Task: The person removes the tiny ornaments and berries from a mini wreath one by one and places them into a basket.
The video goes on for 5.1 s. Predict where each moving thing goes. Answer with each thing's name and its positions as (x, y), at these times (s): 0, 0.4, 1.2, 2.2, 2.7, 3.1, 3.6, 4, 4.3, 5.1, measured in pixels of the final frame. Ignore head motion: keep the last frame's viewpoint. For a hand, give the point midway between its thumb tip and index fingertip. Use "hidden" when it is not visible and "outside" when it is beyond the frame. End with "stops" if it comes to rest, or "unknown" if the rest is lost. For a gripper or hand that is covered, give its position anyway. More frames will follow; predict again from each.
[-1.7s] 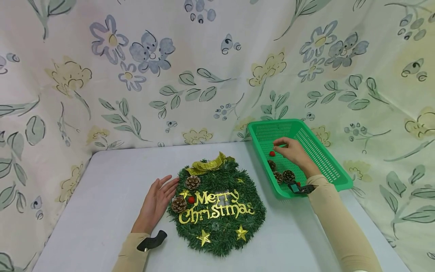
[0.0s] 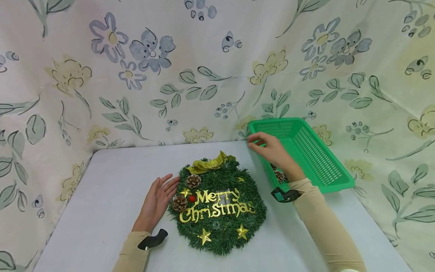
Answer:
right hand: (247, 143) (239, 145) (223, 151) (207, 163) (201, 169) (197, 174) (191, 181) (188, 188) (186, 190) (185, 196)

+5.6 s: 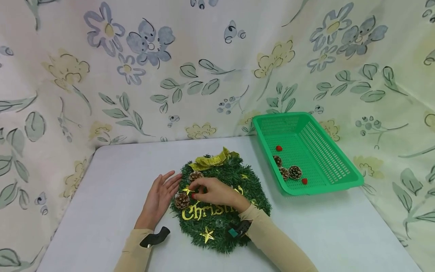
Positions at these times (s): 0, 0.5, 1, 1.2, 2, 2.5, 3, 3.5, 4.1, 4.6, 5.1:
small red berry: (194, 196) (194, 196) (195, 197) (195, 196) (193, 196) (194, 195) (195, 191) (199, 185) (209, 175) (216, 169) (222, 164)
right hand: (190, 195) (191, 197) (191, 198) (191, 198) (190, 198) (190, 197) (192, 193) (197, 187) (207, 177) (214, 170) (220, 166)

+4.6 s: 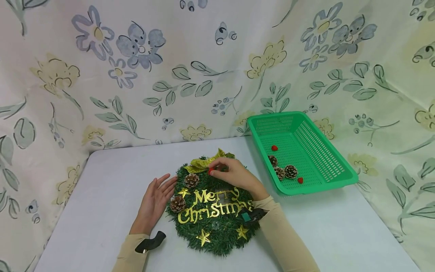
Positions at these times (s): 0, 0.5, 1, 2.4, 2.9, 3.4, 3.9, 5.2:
small red berry: (211, 171) (217, 166) (225, 161) (241, 151) (246, 148) (247, 149) (253, 149) (270, 146)
right hand: (209, 172) (214, 167) (223, 161) (240, 150) (246, 147) (247, 148) (252, 148) (269, 144)

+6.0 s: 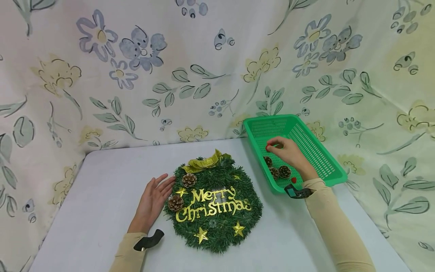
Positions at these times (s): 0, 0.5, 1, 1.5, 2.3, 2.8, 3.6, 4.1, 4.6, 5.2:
small red berry: (268, 148) (268, 149) (267, 150) (267, 158) hidden hidden hidden hidden hidden hidden
right hand: (267, 146) (269, 148) (268, 145) (262, 142) (242, 141) (230, 140) (219, 143) (212, 146) (203, 151) (194, 158)

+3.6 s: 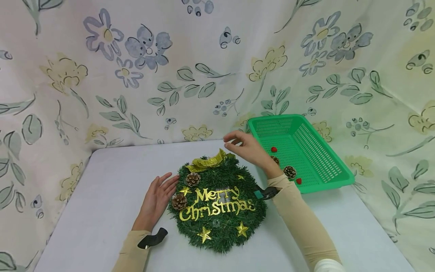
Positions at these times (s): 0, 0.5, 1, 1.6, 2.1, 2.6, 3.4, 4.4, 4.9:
right hand: (223, 143) (216, 146) (208, 150) (198, 157) (192, 165) (187, 170) (186, 177) (185, 181) (184, 182)

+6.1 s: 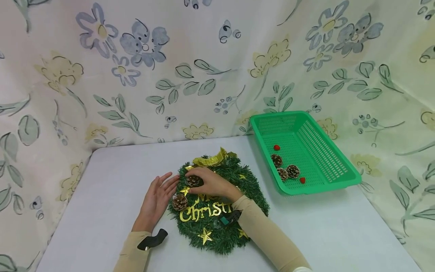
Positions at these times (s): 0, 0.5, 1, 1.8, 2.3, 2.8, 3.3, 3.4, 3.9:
brown pine cone: (194, 181) (196, 180) (196, 179) (196, 178) (197, 177) (199, 175) (201, 172) stops
right hand: (185, 184) (187, 182) (187, 181) (187, 181) (187, 180) (190, 177) (192, 175) stops

